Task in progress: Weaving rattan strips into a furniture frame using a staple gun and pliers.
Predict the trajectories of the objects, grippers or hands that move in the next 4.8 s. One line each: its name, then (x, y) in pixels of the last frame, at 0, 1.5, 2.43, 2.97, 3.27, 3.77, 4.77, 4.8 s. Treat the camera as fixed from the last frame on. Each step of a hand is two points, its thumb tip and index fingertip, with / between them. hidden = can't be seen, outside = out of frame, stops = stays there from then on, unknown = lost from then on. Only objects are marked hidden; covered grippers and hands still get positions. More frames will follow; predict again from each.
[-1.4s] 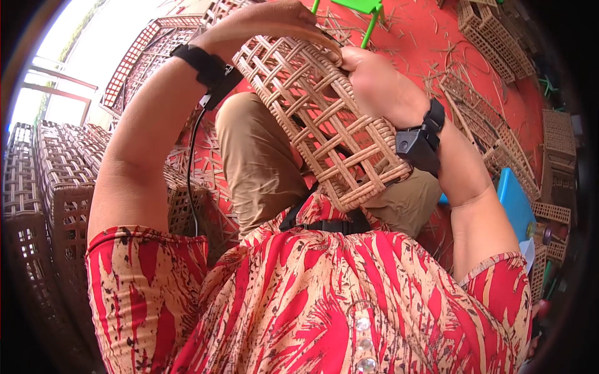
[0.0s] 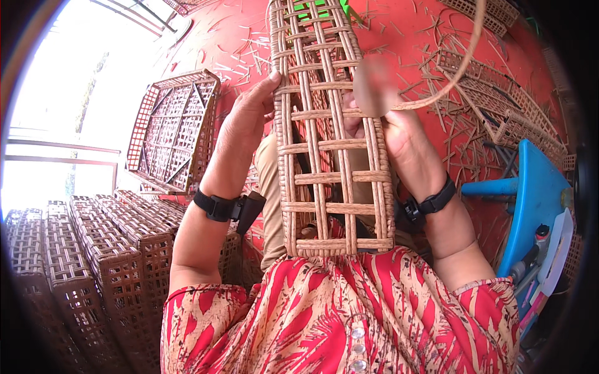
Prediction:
woven rattan furniture frame: (328, 131) (328, 135) (331, 140) (331, 136) (339, 134) (330, 135) (336, 133) (335, 132)
long tan rattan strip: (454, 82) hidden (445, 85) hidden hidden hidden (268, 83) (262, 82)
left hand: (274, 76)/(293, 83) (266, 84)/(285, 78) (265, 90)/(275, 88) (266, 88)/(274, 86) (266, 89)/(278, 86) (264, 89)/(277, 86) (256, 78)/(246, 96) (244, 74)/(237, 93)
right hand: (363, 83)/(352, 86) (317, 94)/(308, 76) (450, 71)/(452, 59) (399, 88)/(387, 95) (334, 101)/(323, 103) (331, 96)/(315, 99) (339, 94)/(314, 99) (350, 92)/(317, 100)

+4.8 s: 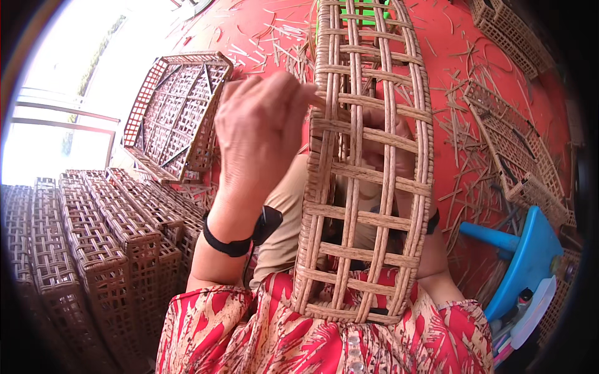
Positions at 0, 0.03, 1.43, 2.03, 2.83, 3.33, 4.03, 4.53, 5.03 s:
woven rattan furniture frame: (367, 159) (368, 159) (368, 160) (374, 147) (378, 130) (398, 111) (315, 124) (351, 119) (385, 125)
long tan rattan strip: (316, 99) (310, 97) (201, 92) (301, 122) hidden hidden hidden hidden (273, 201)
left hand: (305, 91)/(289, 106) (294, 84)/(280, 101) (85, 110)/(96, 100) (265, 132)/(270, 143) (338, 82)/(335, 75) (367, 96)/(358, 115) (269, 131)/(279, 145) (325, 154)/(327, 173) (360, 163)/(364, 180)
right hand: (380, 125)/(350, 119) (392, 127)/(355, 123) (377, 135)/(358, 103) (438, 150)/(430, 122) (373, 149)/(362, 87) (446, 223)/(465, 179) (370, 248)/(381, 217) (460, 200)/(454, 169) (484, 189)/(479, 161)

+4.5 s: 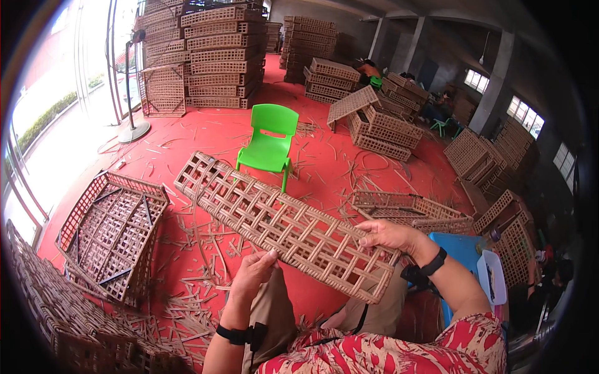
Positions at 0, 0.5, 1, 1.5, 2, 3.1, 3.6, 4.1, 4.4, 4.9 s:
woven rattan furniture frame: (285, 227) (303, 228) (310, 214) (318, 213) (326, 214) (342, 221) (313, 215) (305, 212) stops
gray and red staple gun: hidden hidden hidden hidden hidden (465, 296) (469, 286) (401, 241) (397, 239) (393, 233)
long tan rattan strip: hidden (243, 292) (264, 283) (296, 277) (335, 281) (346, 296) (330, 287) (331, 292) (336, 298) (336, 299)
left hand: (273, 252)/(276, 265) (294, 255)/(299, 265) (317, 233)/(324, 241) (334, 235)/(342, 238) (329, 240)/(336, 243) (328, 242)/(331, 255) (334, 243)/(339, 256) (338, 247)/(346, 256) (349, 248)/(356, 258) (350, 249)/(357, 259)
right hand: (359, 243)/(350, 236) (374, 237)/(365, 228) (381, 207)/(383, 207) (380, 198)/(381, 199) (376, 197)/(377, 198) (460, 296)/(475, 288) (467, 292)/(478, 279) (408, 273)/(410, 262) (408, 268)/(411, 260) (410, 263)/(410, 249)

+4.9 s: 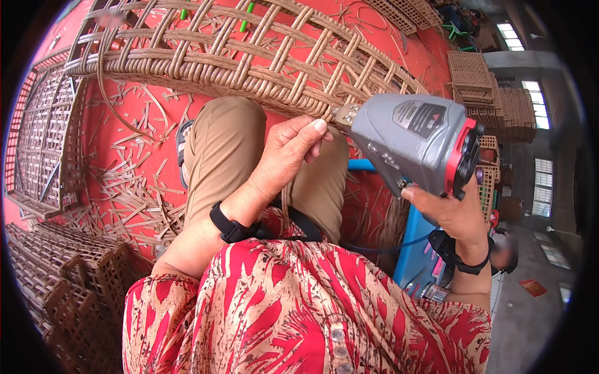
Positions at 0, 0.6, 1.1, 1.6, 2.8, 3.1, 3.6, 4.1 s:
woven rattan furniture frame: (253, 49) (242, 53) (269, 54) (283, 60) (298, 69) (284, 59) (279, 57) (289, 55)
gray and red staple gun: (416, 150) (326, 121) (478, 171) (440, 182) (434, 185) stops
pink-handled cutting pliers: hidden hidden hidden hidden (422, 251) (418, 244) (442, 228) (348, 123)
long tan rattan strip: (285, 198) (283, 201) (278, 195) (270, 191) (279, 171) (273, 171) (266, 190) (295, 173)
left hand: (321, 122)/(328, 139) (324, 125)/(331, 144) (312, 113)/(317, 131) (293, 90)/(293, 116) (281, 96)/(283, 114) (279, 99)/(290, 116) (289, 110)/(300, 128) (314, 122)/(325, 141)
right hand: (410, 193)/(417, 166) (423, 182)/(425, 144) (450, 184)/(453, 168) (418, 180)/(435, 176) (426, 239)/(430, 241) (421, 239)/(422, 241) (437, 226)/(447, 214) (340, 140)/(372, 97)

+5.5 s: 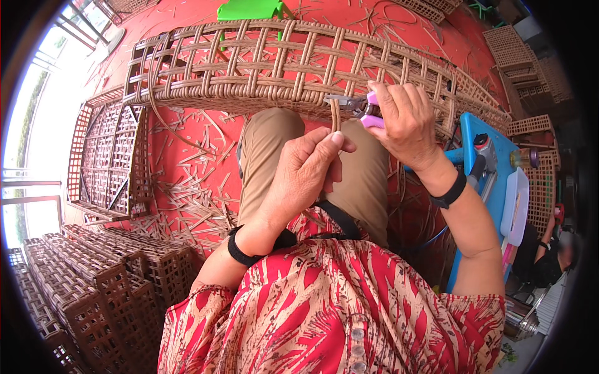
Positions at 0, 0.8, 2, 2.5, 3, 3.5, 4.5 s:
woven rattan furniture frame: (295, 67) (301, 69) (311, 78) (292, 71) (292, 71) (292, 71) (263, 94)
pink-handled cutting pliers: (363, 108) (494, 167) (485, 226) (485, 228) hidden hidden (502, 219)
left hand: (335, 133)/(349, 152) (337, 113)/(338, 82) (374, 130)/(387, 110) (386, 131)/(404, 116) (343, 132)/(356, 101) (228, 127)/(216, 116) (205, 10)/(203, 27)
right hand: (376, 119)/(376, 83) (485, 162)/(489, 141) (484, 209)/(483, 217) (482, 215)/(482, 228) (493, 206)/(509, 216) (421, 38)/(419, 31) (245, 146)/(245, 124)

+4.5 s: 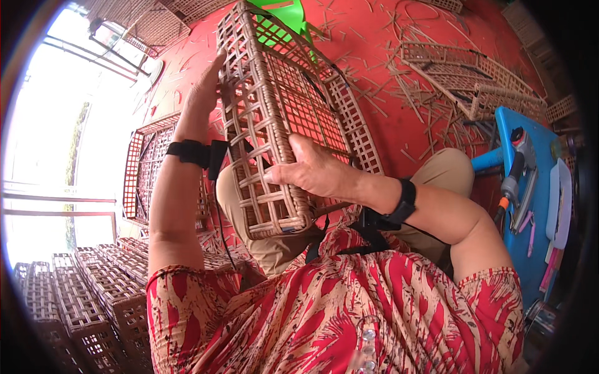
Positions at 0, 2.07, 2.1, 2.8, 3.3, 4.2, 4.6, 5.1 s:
woven rattan furniture frame: (290, 122) (306, 90) (308, 91) (298, 95) (297, 99) (300, 95) (299, 94) (294, 89)
long tan rattan strip: (195, 152) (195, 152) (195, 152) (261, 60) (258, 60) (249, 71) (255, 71) (247, 65)
left hand: (222, 53)/(228, 65) (241, 121)/(247, 120) (245, 115)/(249, 113) (278, 70)/(275, 72) (287, 76)/(285, 76) (270, 61)/(273, 59) (279, 53)/(278, 56) (272, 44)/(279, 46)
right hand: (272, 173)/(273, 153) (340, 16)/(337, 12) (340, 18)/(337, 14) (325, 20)/(316, 15) (323, 20)/(312, 15) (278, 53)/(281, 53) (274, 48)/(279, 51) (276, 44)/(279, 49)

